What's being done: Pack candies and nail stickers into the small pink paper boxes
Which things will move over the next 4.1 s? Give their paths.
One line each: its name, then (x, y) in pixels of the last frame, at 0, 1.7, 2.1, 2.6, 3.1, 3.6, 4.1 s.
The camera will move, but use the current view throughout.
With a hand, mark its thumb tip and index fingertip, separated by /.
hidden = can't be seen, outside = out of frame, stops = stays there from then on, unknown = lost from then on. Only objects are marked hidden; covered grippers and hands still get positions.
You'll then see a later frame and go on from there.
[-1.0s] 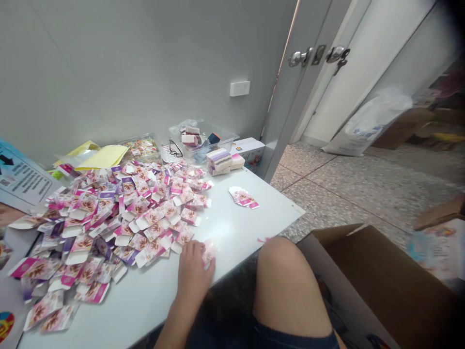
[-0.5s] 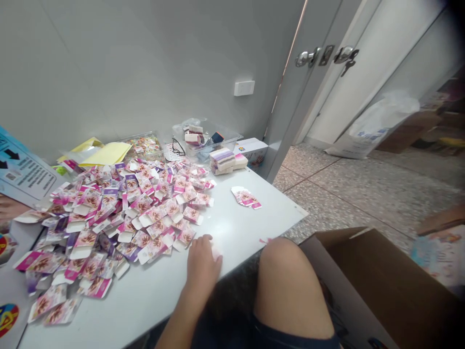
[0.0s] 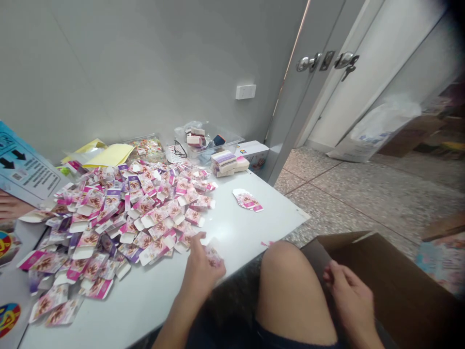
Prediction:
small pink paper box: (213, 256) (203, 242) (205, 247) (205, 244) (200, 244) hidden hidden
left hand: (218, 261)/(207, 236) (197, 222)/(203, 225) (193, 217)/(213, 223) (193, 219)/(212, 224) (192, 219)/(202, 222) (189, 237)/(180, 221) (225, 241)/(226, 237)
right hand: (328, 254)/(322, 266) (207, 235)/(202, 228) (204, 231)/(198, 231) (205, 223)/(207, 230) (203, 230)/(203, 237) (212, 204)/(209, 199) (238, 204)/(247, 203)

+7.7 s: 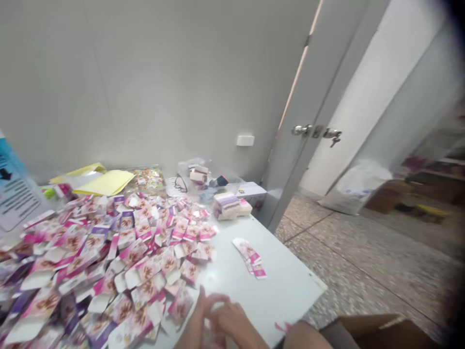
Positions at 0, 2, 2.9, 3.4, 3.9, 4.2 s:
small pink paper box: hidden (207, 301) (214, 336) (215, 342) (214, 341) (219, 317)

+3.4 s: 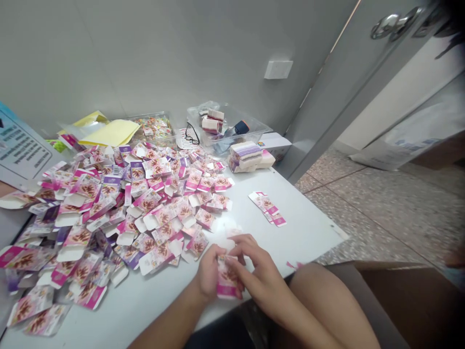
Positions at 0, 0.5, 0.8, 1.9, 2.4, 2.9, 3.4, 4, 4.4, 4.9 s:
small pink paper box: (228, 276) (228, 279) (233, 259) hidden hidden hidden hidden hidden hidden hidden
small pink paper box: hidden hidden hidden (239, 265) (238, 283) (235, 269) (225, 271) (225, 278) hidden hidden
right hand: (230, 257)/(228, 259) (229, 256)/(228, 263) (239, 243)/(235, 240) (244, 271)/(241, 257) (243, 259)/(241, 264) (238, 263)/(235, 273) (231, 257)/(222, 252) (226, 265)/(223, 269) (250, 232)/(244, 217) (271, 207)/(282, 205)

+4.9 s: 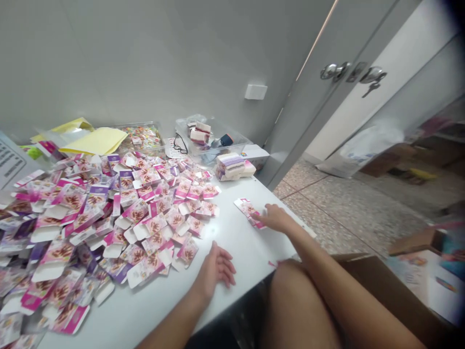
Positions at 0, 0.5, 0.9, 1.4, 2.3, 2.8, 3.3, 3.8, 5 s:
small pink paper box: (248, 210) (245, 214) (211, 248) (208, 263) (213, 273) (217, 277) (213, 278) hidden hidden
left hand: (213, 239)/(230, 259) (214, 238)/(230, 259) (214, 242)/(222, 244) (199, 246)/(213, 269) (197, 236)/(224, 250) (197, 237)/(233, 249) (200, 237)/(230, 251) (204, 236)/(227, 250) (211, 237)/(219, 247)
right hand: (255, 213)/(264, 211) (258, 223)/(258, 222) (229, 238)/(234, 243) (216, 271)/(212, 250) (217, 267)/(210, 257) (216, 256)/(218, 261) (217, 260)/(217, 268) (237, 239)/(229, 226) unknown

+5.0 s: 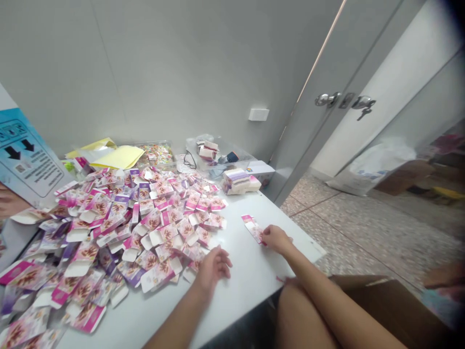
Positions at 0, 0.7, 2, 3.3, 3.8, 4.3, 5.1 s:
small pink paper box: hidden (221, 257) (226, 275) hidden hidden hidden hidden
small pink paper box: (251, 223) (251, 223) (251, 223) hidden hidden (245, 231) (252, 290)

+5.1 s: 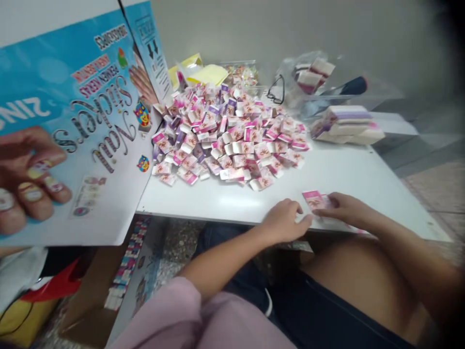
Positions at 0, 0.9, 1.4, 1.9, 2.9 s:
small pink paper box: (320, 203) (273, 263) (249, 228) (250, 224) (300, 244)
left hand: (315, 218)/(307, 216) (276, 253)/(273, 259) (241, 208)/(252, 223) (243, 208)/(251, 217) (289, 231)/(293, 249)
right hand: (316, 205)/(327, 206) (278, 284)/(279, 255) (256, 243)/(256, 219) (259, 228)/(252, 217) (301, 249)/(296, 242)

